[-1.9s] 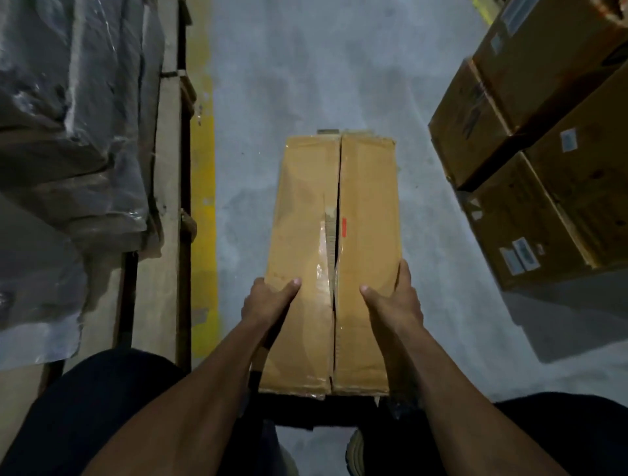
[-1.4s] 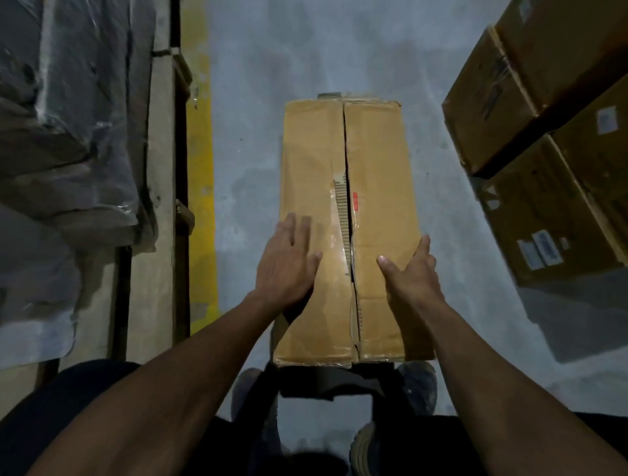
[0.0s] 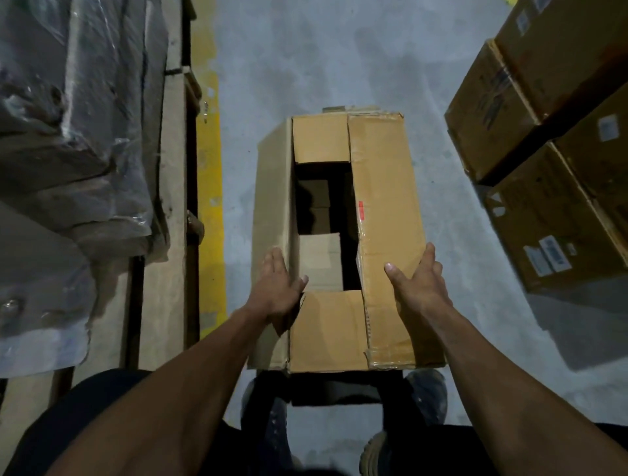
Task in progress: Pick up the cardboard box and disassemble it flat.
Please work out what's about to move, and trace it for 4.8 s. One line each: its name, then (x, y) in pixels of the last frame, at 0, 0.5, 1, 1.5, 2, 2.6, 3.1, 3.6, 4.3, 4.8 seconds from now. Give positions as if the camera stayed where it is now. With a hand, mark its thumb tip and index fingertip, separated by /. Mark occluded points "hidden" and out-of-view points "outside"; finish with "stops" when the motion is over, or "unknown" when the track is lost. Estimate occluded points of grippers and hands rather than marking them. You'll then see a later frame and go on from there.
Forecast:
brown cardboard box with boAt logo: (348, 243) (346, 237) (327, 236) (339, 236) (341, 238) (333, 212) (334, 210) (327, 224) (316, 276) (324, 284)
left hand: (303, 275)/(274, 248) (283, 260)/(277, 262) (265, 259)/(254, 270) (267, 258)/(258, 272) (271, 256)/(261, 269) (342, 255)/(328, 245) (356, 283)/(315, 285) (341, 368)/(326, 342) (332, 440)/(317, 406) (338, 228)/(331, 245)
right hand: (387, 262)/(431, 242) (380, 255)/(424, 237) (313, 273)/(338, 274) (402, 258)/(420, 259) (393, 254)/(422, 242) (398, 241)/(414, 254) (393, 274)/(412, 282) (396, 289)/(407, 287) (398, 354)/(408, 346) (393, 252)/(409, 243)

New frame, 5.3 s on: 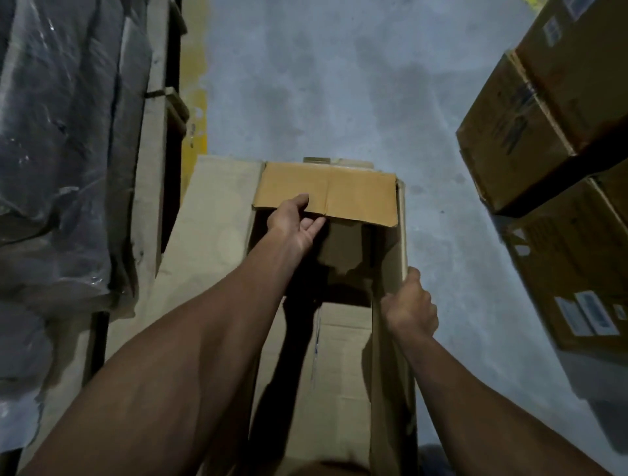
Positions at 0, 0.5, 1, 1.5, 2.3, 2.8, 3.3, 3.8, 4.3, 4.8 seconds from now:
brown cardboard box with boAt logo: (314, 314) (317, 281) (317, 288) (310, 294) (312, 334) (329, 347) (347, 372) (366, 314) (342, 307) (359, 332)
left hand: (310, 200)/(307, 201) (334, 180)/(329, 150) (332, 177)/(329, 172) (316, 215)/(309, 173) (237, 352)/(220, 345) (228, 345)/(218, 341) (197, 366)/(179, 364) (364, 464)/(352, 416) (378, 444)/(348, 446) (373, 386)/(367, 320)
right hand: (391, 295)/(409, 272) (389, 295)/(404, 269) (383, 291)/(403, 267) (385, 293)/(406, 271) (388, 386)/(404, 363) (433, 379)/(445, 355) (508, 452)/(523, 408) (534, 407)/(543, 375) (507, 373)/(523, 333) (509, 376)/(522, 351)

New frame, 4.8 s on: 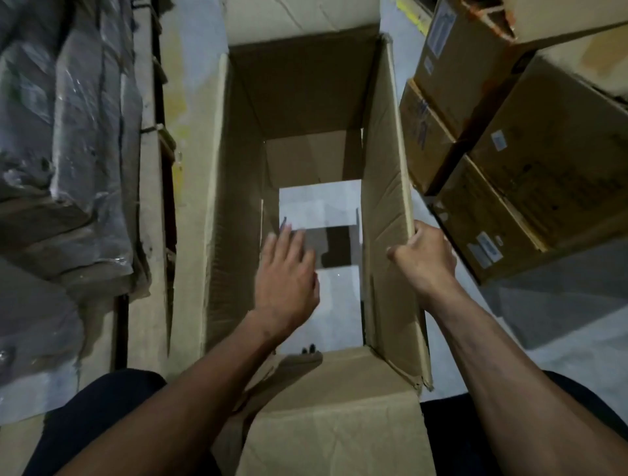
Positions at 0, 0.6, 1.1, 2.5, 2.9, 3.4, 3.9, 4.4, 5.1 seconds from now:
brown cardboard box with boAt logo: (309, 236) (333, 217) (377, 238) (294, 188) (295, 136) (328, 214) (316, 220) (325, 229) (316, 201)
left hand: (322, 270)/(316, 235) (267, 278)/(252, 218) (376, 364)/(321, 275) (285, 185)/(277, 178) (268, 129)/(262, 126) (280, 225)/(296, 248) (240, 294)/(271, 310) (168, 328)/(225, 325) (223, 243)/(213, 248)
right hand: (390, 243)/(395, 228) (398, 218)/(405, 203) (386, 216)/(403, 201) (369, 263)/(374, 263) (397, 230)/(399, 241) (368, 253)/(379, 243) (368, 249)/(385, 241) (376, 261)/(396, 250) (368, 250)/(374, 237)

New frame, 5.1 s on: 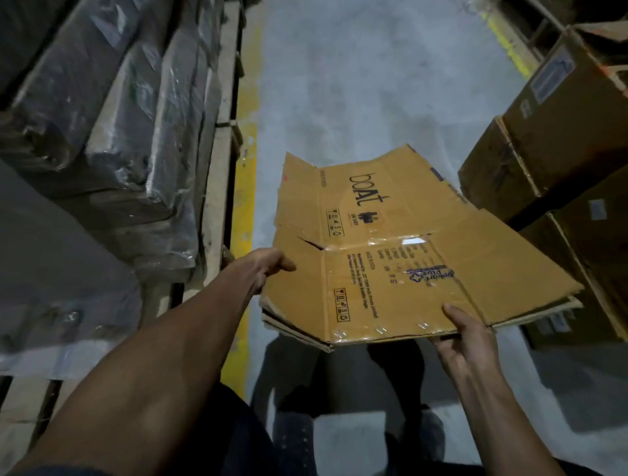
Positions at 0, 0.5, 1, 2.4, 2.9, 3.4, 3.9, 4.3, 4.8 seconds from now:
brown cardboard box with boAt logo: (392, 245) (449, 98) hidden hidden hidden outside outside outside outside
left hand: (294, 269)/(280, 268) (271, 185)/(260, 191) unknown
right hand: (438, 307)/(445, 294) (526, 233)/(512, 242) unknown

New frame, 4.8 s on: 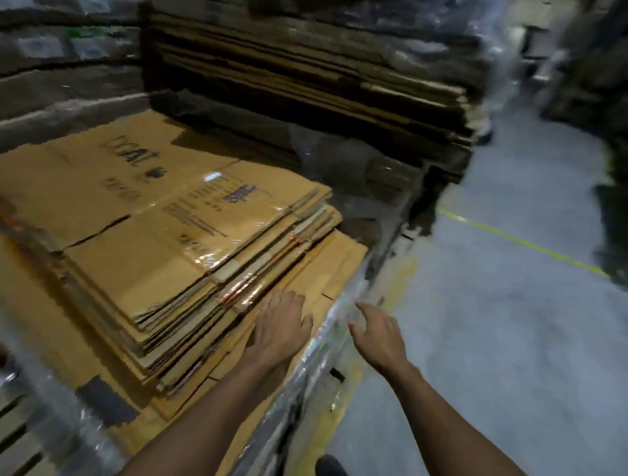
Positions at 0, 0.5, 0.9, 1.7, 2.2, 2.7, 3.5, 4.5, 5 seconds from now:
left hand: (311, 313)/(302, 299) outside/(454, 474) outside unknown
right hand: (352, 320)/(357, 303) outside unknown

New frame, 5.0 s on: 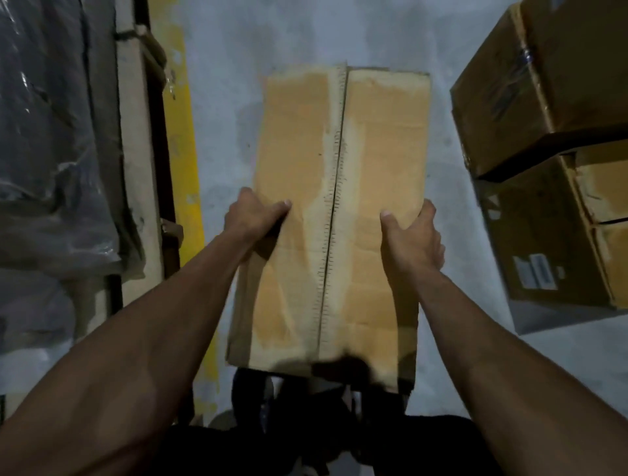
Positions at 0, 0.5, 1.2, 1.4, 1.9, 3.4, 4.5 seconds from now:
brown cardboard box with pale peeled-tape marks: (334, 221) (340, 239) (338, 263) (340, 260) (340, 258) (316, 410) (293, 469)
left hand: (288, 200)/(257, 200) (297, 232)/(263, 206) (296, 375)/(268, 308) (288, 366)/(272, 300) (293, 361)/(275, 296) outside/(150, 330) outside/(84, 350)
right hand: (390, 210)/(426, 202) (387, 238)/(428, 221) (341, 379)/(391, 325) (347, 387)/(393, 326) (352, 370)/(392, 320) (502, 317)/(598, 277) (436, 474)/(549, 434)

